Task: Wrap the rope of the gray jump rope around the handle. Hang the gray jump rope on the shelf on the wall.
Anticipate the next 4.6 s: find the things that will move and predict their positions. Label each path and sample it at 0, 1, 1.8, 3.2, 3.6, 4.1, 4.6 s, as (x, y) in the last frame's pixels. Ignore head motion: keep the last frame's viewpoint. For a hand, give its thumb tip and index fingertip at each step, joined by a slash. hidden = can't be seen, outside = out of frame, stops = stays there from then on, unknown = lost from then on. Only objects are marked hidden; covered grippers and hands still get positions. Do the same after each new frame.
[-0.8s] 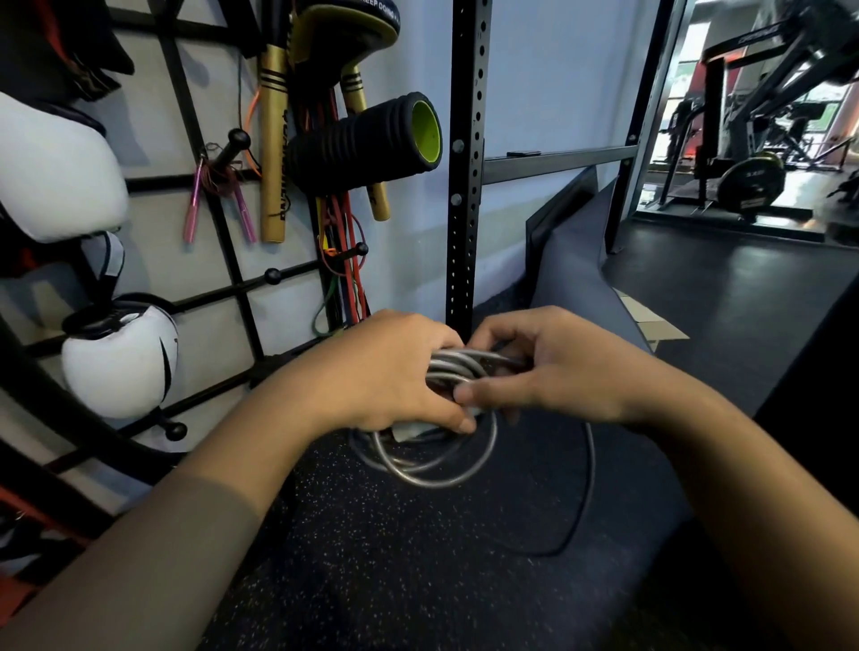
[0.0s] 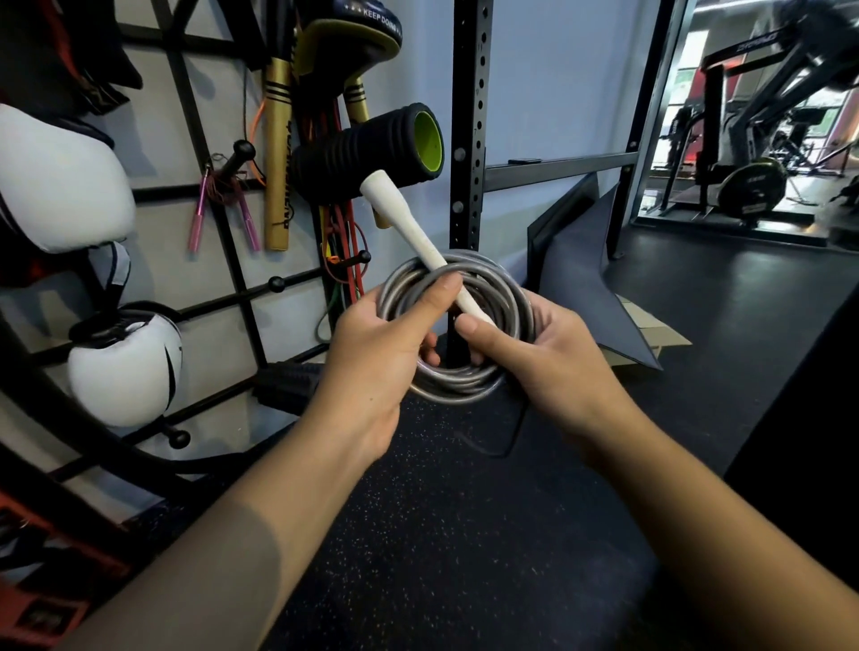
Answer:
gray jump rope with white handle: (454, 323) (452, 366) (456, 282) (452, 401) (451, 346) (375, 343) (272, 296)
left hand: (462, 281)/(442, 287) (451, 348)/(447, 358) (453, 289)/(490, 310) (481, 408)/(491, 338) (466, 311)/(453, 298) (366, 291)/(355, 280) (252, 252)/(247, 247)
right hand: (463, 326)/(465, 322) (518, 307)/(500, 322) (458, 324)/(447, 347) (541, 271)/(511, 347) (461, 331)/(463, 318) (384, 304)/(383, 308) (290, 259)/(285, 274)

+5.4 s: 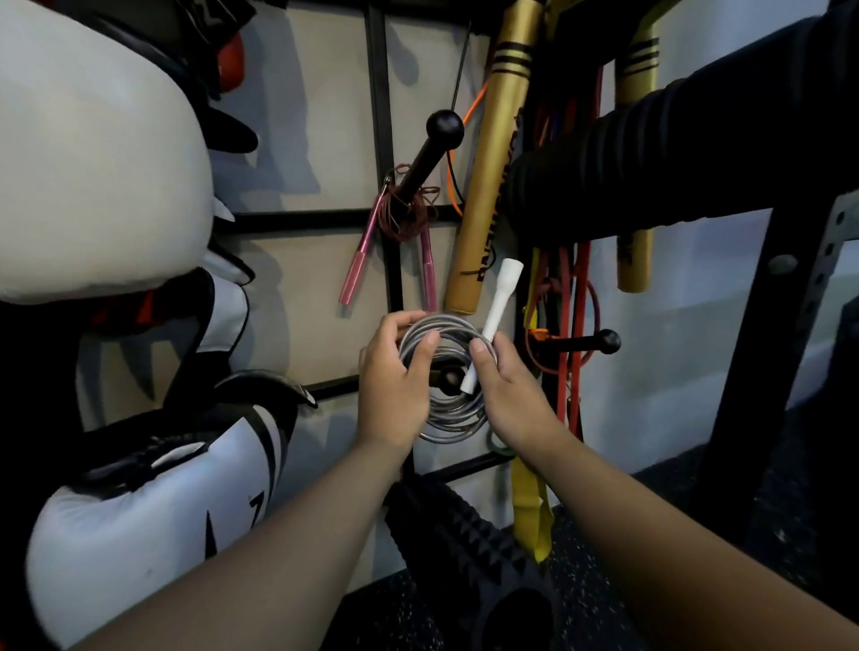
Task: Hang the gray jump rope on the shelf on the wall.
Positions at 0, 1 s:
gray jump rope with white handle: (446, 376) (422, 397)
left hand: (433, 330)/(428, 316) (403, 364)/(407, 354)
right hand: (473, 338)/(464, 356) (441, 374)/(430, 380)

